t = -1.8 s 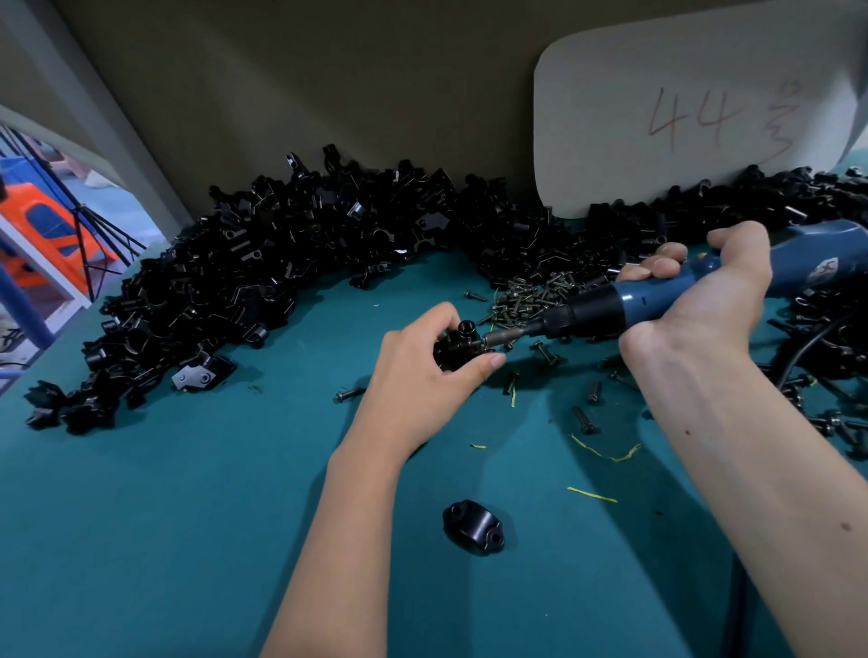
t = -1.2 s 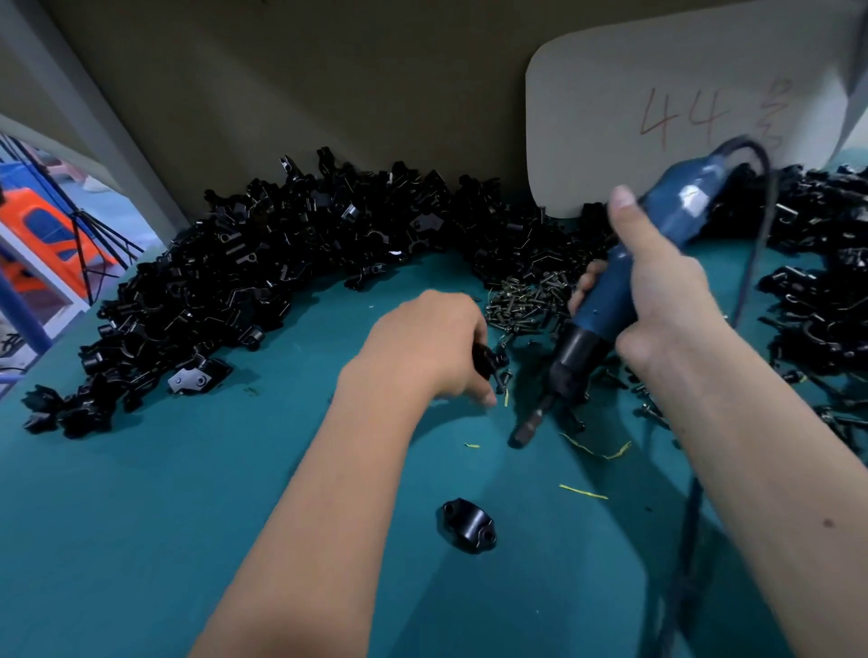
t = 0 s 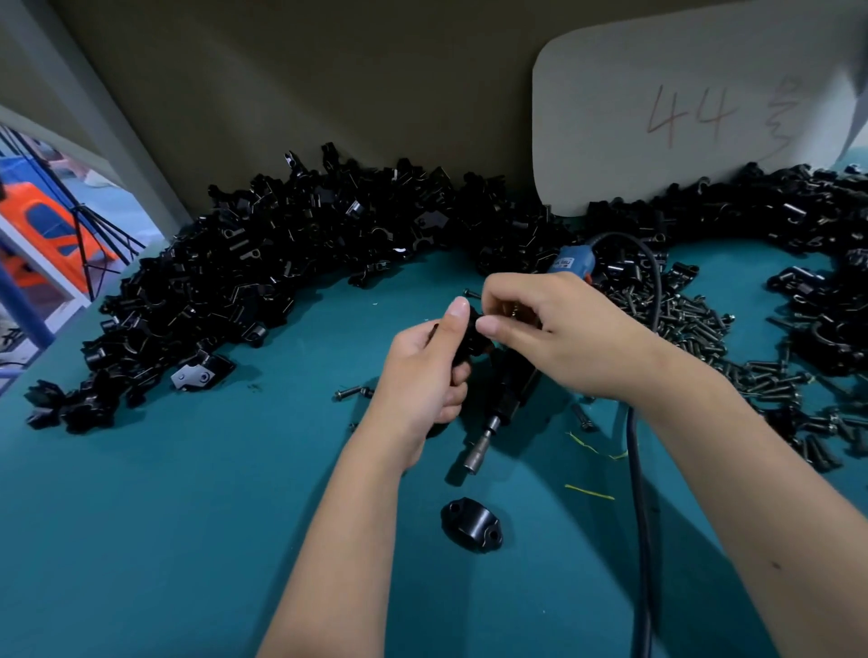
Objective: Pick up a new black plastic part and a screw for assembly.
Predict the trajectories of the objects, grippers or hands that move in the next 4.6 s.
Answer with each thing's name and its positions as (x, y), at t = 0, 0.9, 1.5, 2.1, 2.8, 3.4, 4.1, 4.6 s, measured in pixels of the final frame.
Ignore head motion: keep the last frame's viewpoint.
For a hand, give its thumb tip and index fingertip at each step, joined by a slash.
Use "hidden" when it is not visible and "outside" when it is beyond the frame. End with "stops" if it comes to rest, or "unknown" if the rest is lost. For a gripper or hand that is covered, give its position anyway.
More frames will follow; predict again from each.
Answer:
black plastic ring clamp: (471, 336) (462, 341) (462, 340) (454, 338) (448, 336) (448, 343) stops
left hand: (459, 296)/(472, 337) (421, 277)/(466, 318) (417, 267)/(454, 330) (413, 262)/(440, 336) (400, 268)/(438, 325) (409, 275)/(438, 337) (410, 274)/(440, 336) (409, 275)/(429, 325)
right hand: (480, 320)/(505, 334) (457, 299)/(499, 333) (461, 303)/(504, 339) (455, 308)/(496, 345) (460, 318)/(492, 340) (462, 319)/(482, 338) (460, 319)/(486, 338) (460, 329)/(468, 324)

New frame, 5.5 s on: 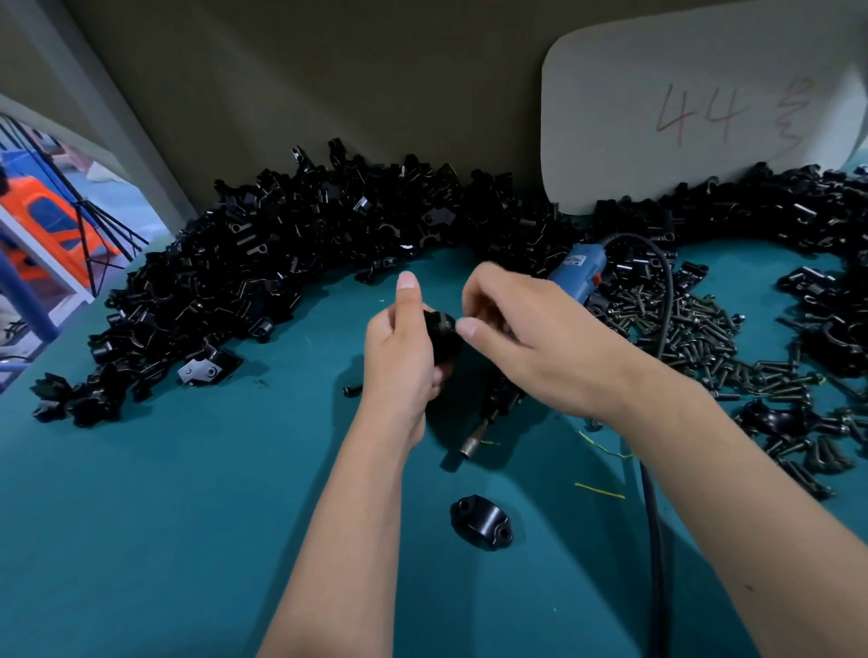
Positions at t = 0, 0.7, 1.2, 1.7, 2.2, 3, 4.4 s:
black plastic ring clamp: (442, 336) (458, 320) (433, 326) (465, 311) (465, 317) (448, 312) (478, 322)
left hand: (404, 271)/(430, 324) (445, 295)/(463, 297) (430, 299)/(434, 291) (476, 320)/(466, 292) (480, 310)/(475, 298) (453, 301)/(445, 297) (481, 317)/(478, 305)
right hand: (465, 324)/(478, 324) (478, 311)/(474, 303) (490, 306)/(497, 310) (492, 317)/(484, 296) (487, 328)/(481, 300) (487, 289)/(489, 273) (477, 279)/(484, 274)

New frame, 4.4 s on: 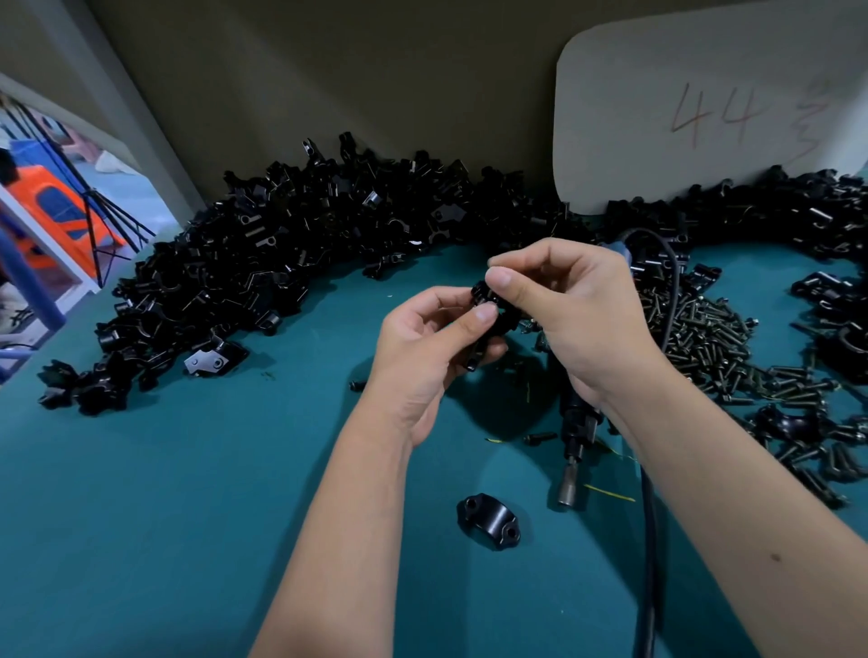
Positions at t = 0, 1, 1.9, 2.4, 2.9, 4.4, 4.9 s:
black plastic ring clamp: (488, 319) (478, 305) (489, 318) (489, 322) stops
left hand: (492, 314)/(489, 302) (485, 305)/(485, 288) (494, 314)/(488, 307) (499, 318)/(494, 314) (504, 318)/(487, 312) (491, 323)/(472, 315) (497, 328)/(478, 318)
right hand: (489, 275)/(496, 271) (497, 298)/(492, 267) (502, 285)/(504, 289) (496, 277)/(526, 318) (491, 275)/(529, 320) (487, 281)/(516, 319) (486, 270)/(531, 325)

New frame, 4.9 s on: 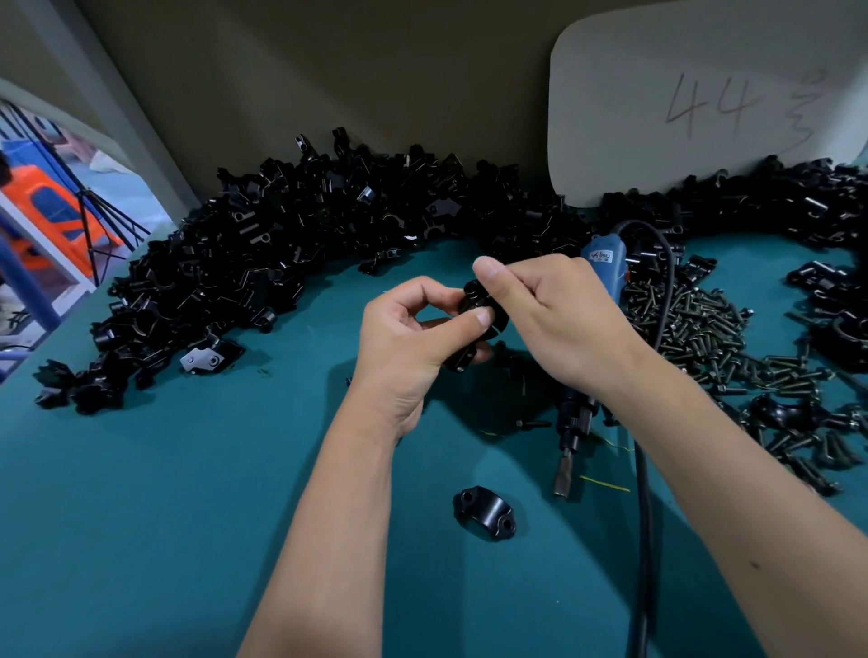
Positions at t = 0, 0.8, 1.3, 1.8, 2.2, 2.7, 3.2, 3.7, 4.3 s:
black plastic ring clamp: (477, 316) (479, 318) (431, 296) (457, 305) (467, 307) (461, 328) (467, 326) stops
dark metal screw: (533, 423) (533, 423) (512, 357) (491, 291) (495, 295) (475, 300) hidden hidden hidden
left hand: (491, 321)/(472, 312) (492, 323)/(466, 321) (428, 287)/(423, 293) (475, 307)/(464, 297) (483, 311)/(472, 298) (463, 281)/(488, 299) (465, 286)/(503, 309) (457, 287)/(497, 314) (437, 268)/(506, 324)
right hand: (479, 263)/(525, 317) (477, 261)/(520, 314) (511, 433)/(508, 419) (495, 269)/(490, 268) (492, 273)/(490, 270) (481, 295)/(471, 291) (484, 276)/(463, 284) (474, 289)/(466, 305) (463, 283)/(478, 308)

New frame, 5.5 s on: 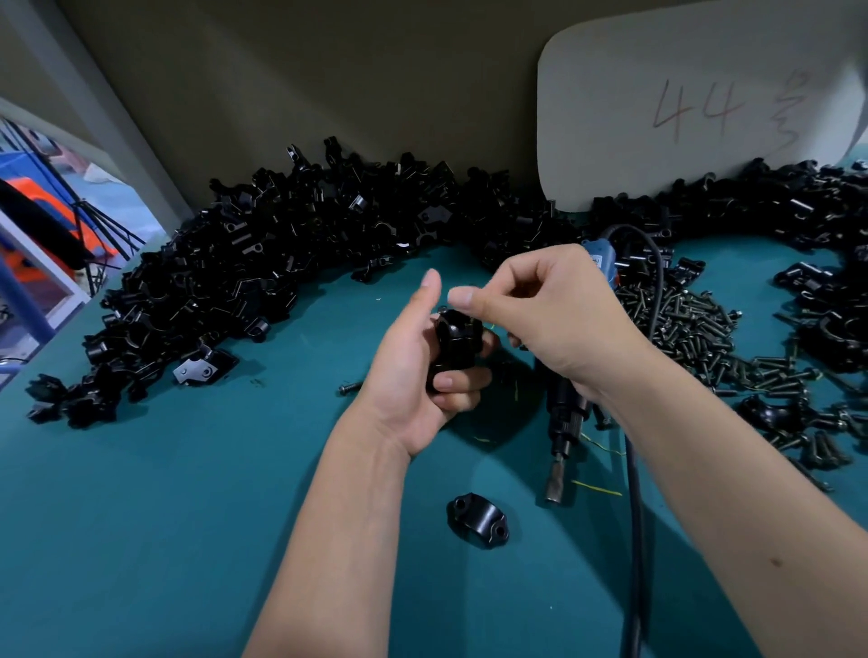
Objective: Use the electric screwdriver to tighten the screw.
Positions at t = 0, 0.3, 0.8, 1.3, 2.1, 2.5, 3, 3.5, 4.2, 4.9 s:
blue electric screwdriver: (575, 347) (574, 347) (602, 257) (666, 248) (680, 241) (679, 236) (667, 240) (651, 228) (612, 214) (643, 260)
black plastic ring clamp: (457, 339) (439, 335) (440, 334) (443, 357) (466, 381) (467, 386) (470, 393) (472, 390) (430, 386) (440, 393)
left hand: (437, 272)/(488, 324) (437, 304)/(443, 327) (449, 303)/(429, 319) (452, 330)/(446, 341) (492, 348)/(471, 374) (482, 362)/(460, 389) (482, 370)/(462, 390) (485, 368)/(464, 391) (445, 363)/(423, 391) (453, 372)/(439, 392)
right hand: (457, 285)/(490, 322) (533, 304)/(626, 269) (586, 209)/(593, 230) (670, 154)/(654, 199) (687, 151)/(669, 195) (691, 138)/(664, 183) (667, 162)/(658, 195) (763, 166)/(654, 172) (683, 162)/(617, 169) (625, 200)/(632, 234)

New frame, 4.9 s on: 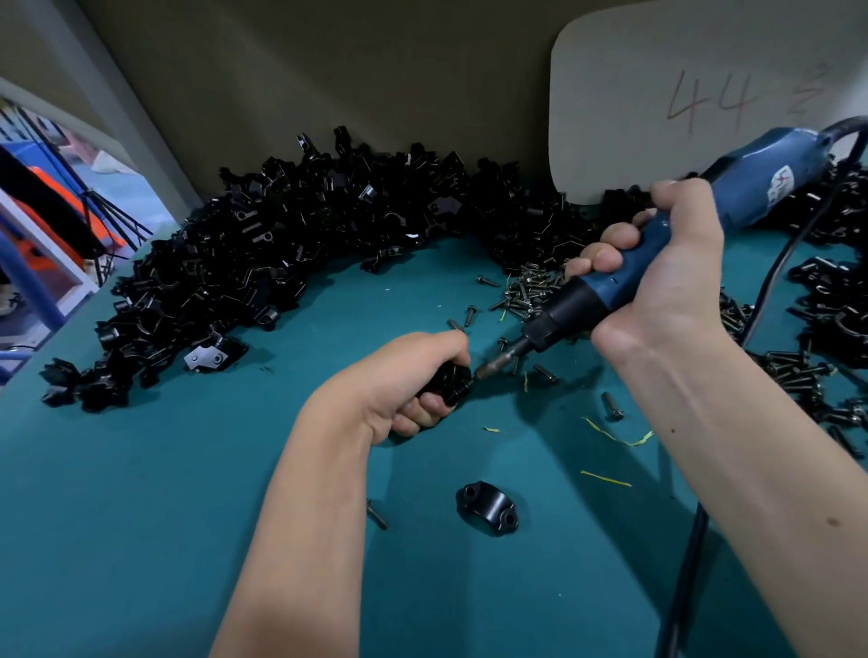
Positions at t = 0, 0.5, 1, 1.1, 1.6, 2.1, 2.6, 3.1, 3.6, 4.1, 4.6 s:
blue electric screwdriver: (658, 251) (656, 243) (652, 239) (651, 238) (650, 244) (651, 246) (683, 224) (683, 264) (671, 268) stops
black plastic ring clamp: (449, 383) (446, 384) (445, 385) (445, 385) (443, 384) (446, 384) (468, 387) (461, 352) (458, 347) (471, 334) (468, 336)
left hand: (463, 362)/(449, 381) (460, 364)/(445, 379) (461, 365)/(447, 376) (460, 363)/(446, 376) (461, 363)/(445, 382) (462, 363)/(447, 383) (489, 368)/(481, 376) (515, 363)/(464, 370) (515, 358)/(453, 361) (497, 342)/(479, 347) (481, 344)/(478, 327)
right hand: (640, 190)/(647, 224) (634, 190)/(643, 221) (628, 192)/(633, 223) (627, 191)/(632, 222) (627, 198)/(634, 227) (633, 198)/(636, 230) (691, 147)/(671, 197) (728, 176)/(701, 227) (684, 200)/(673, 242) (691, 208)/(686, 243) (683, 214)/(678, 249)

